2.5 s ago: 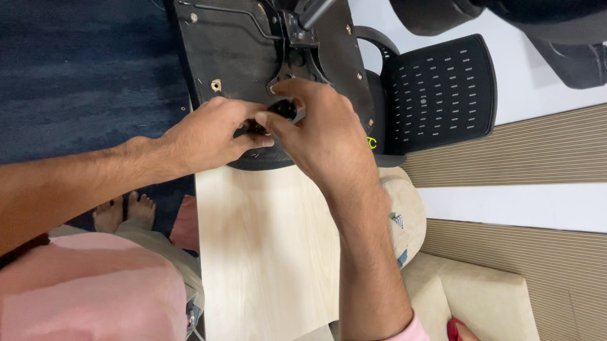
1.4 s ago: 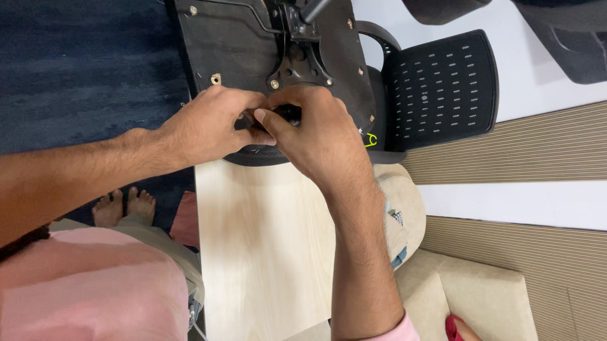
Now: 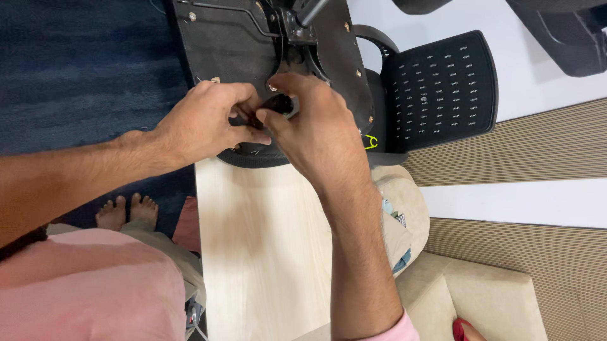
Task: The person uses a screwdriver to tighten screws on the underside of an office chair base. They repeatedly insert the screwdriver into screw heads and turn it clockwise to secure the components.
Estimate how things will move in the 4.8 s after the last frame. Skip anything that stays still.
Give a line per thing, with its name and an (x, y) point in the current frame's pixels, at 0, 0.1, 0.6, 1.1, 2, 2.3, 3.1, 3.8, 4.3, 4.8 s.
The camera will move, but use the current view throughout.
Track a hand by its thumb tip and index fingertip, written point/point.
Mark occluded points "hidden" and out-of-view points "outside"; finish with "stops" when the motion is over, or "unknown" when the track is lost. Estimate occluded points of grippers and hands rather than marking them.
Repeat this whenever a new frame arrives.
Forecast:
black-handled screwdriver: (268, 109) (265, 104) (268, 107) (262, 114) (265, 114) (265, 126) (278, 120) (269, 123) (270, 130) (270, 120)
left hand: (267, 141)/(259, 120) (267, 139)/(247, 116) (269, 135)/(265, 107) (273, 138)/(267, 114) (275, 137)/(271, 122) (274, 149)/(278, 130) (274, 137)/(277, 122) (246, 155)/(245, 143) (247, 164)/(249, 134) (248, 138)/(241, 141)
right hand: (254, 102)/(271, 71) (255, 102)/(281, 90) (285, 113)/(269, 90) (265, 105)/(289, 107) (261, 113)/(277, 94) (258, 113)/(273, 85) (295, 79)/(296, 116) (278, 115)/(289, 114) (283, 79)/(306, 121) (266, 132)/(270, 96)

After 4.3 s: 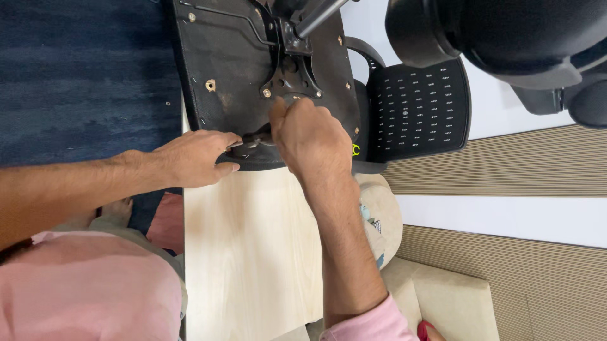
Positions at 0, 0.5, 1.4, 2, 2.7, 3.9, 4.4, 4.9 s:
black-handled screwdriver: (259, 138) (260, 130) (258, 130) (254, 132) (260, 125) (264, 114) (254, 111) (263, 116)
left hand: (235, 169)/(237, 140) (237, 144)/(230, 146) (242, 148)/(233, 151) (235, 154)/(223, 156) (228, 159)/(234, 143) (261, 131)/(270, 113) (263, 135)/(256, 97) (261, 137)/(269, 116)
right hand: (275, 95)/(293, 132) (257, 142)/(262, 109) (263, 89)/(283, 131) (250, 102)/(269, 121) (269, 124)/(264, 101) (270, 113)/(266, 104) (230, 125)/(239, 92) (277, 114)/(261, 84)

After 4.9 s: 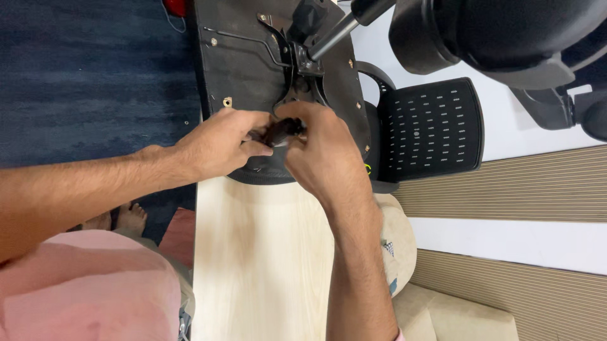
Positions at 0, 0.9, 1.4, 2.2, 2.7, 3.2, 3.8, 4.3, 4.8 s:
left hand: (275, 152)/(283, 132) (276, 151)/(278, 136) (277, 157)/(274, 142) (274, 162)/(272, 140) (281, 161)/(279, 132) (277, 163)/(277, 137) (275, 155)/(277, 138) (275, 160)/(284, 139) (278, 160)/(276, 141)
right hand: (292, 130)/(277, 103) (279, 126)/(279, 109) (287, 117)/(298, 118) (291, 124)/(299, 119) (292, 143)/(278, 119) (297, 139)/(273, 114) (265, 111)/(273, 87) (260, 123)/(257, 104) (284, 127)/(291, 123)

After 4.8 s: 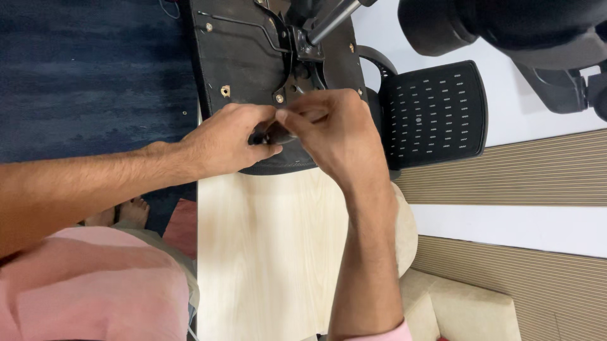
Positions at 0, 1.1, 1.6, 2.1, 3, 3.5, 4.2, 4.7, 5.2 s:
black-handled screwdriver: (275, 132) (284, 126) (281, 129) (280, 137) (290, 134) (285, 135) (279, 131) (278, 136) (280, 129)
right hand: (286, 116)/(293, 113) (277, 117)/(276, 92) (292, 126)/(295, 113) (286, 136)/(297, 120) (275, 131)/(298, 109) (289, 116)/(310, 153) (287, 120)/(305, 134) (282, 124)/(301, 149) (291, 132)/(297, 119)

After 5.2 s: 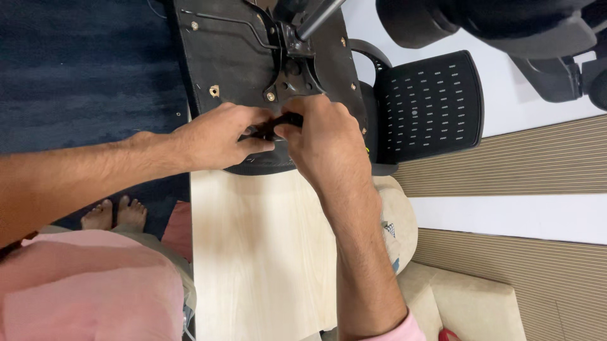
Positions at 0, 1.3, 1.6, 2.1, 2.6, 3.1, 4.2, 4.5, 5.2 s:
left hand: (269, 147)/(271, 135) (267, 136)/(274, 120) (271, 142)/(278, 126) (266, 148)/(273, 130) (274, 163)/(270, 131) (272, 151)/(284, 127) (273, 155)/(271, 136) (278, 154)/(274, 127) (272, 152)/(275, 134)
right hand: (282, 128)/(288, 115) (287, 117)/(298, 127) (282, 125)/(269, 104) (269, 108)/(290, 89) (287, 127)/(292, 128) (278, 131)/(257, 105) (274, 110)/(289, 125) (287, 114)/(299, 123) (268, 124)/(266, 101)

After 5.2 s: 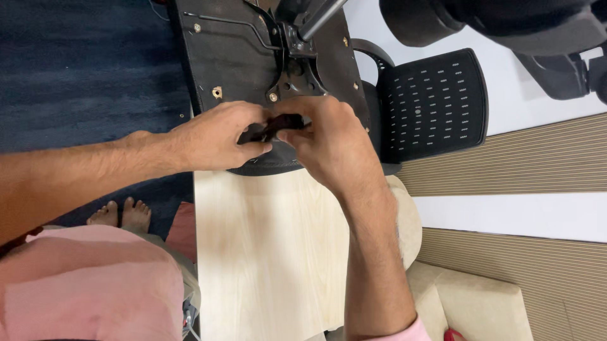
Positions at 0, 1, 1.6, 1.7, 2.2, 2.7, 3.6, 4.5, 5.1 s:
black-handled screwdriver: (277, 125) (273, 125) (274, 126) (270, 129) (270, 130) (279, 118) (270, 133) (265, 138) (270, 132)
left hand: (271, 150)/(274, 132) (272, 147)/(269, 130) (270, 151)/(273, 140) (276, 153)/(280, 130) (272, 152)/(280, 132) (275, 136)/(281, 124) (272, 154)/(275, 134) (268, 155)/(266, 145) (261, 140)/(269, 135)
right hand: (265, 121)/(263, 99) (283, 119)/(307, 133) (261, 127)/(259, 104) (266, 123)/(274, 110) (275, 127)/(277, 115) (267, 126)/(276, 95) (270, 125)/(301, 141) (265, 131)/(308, 151) (269, 135)/(283, 118)

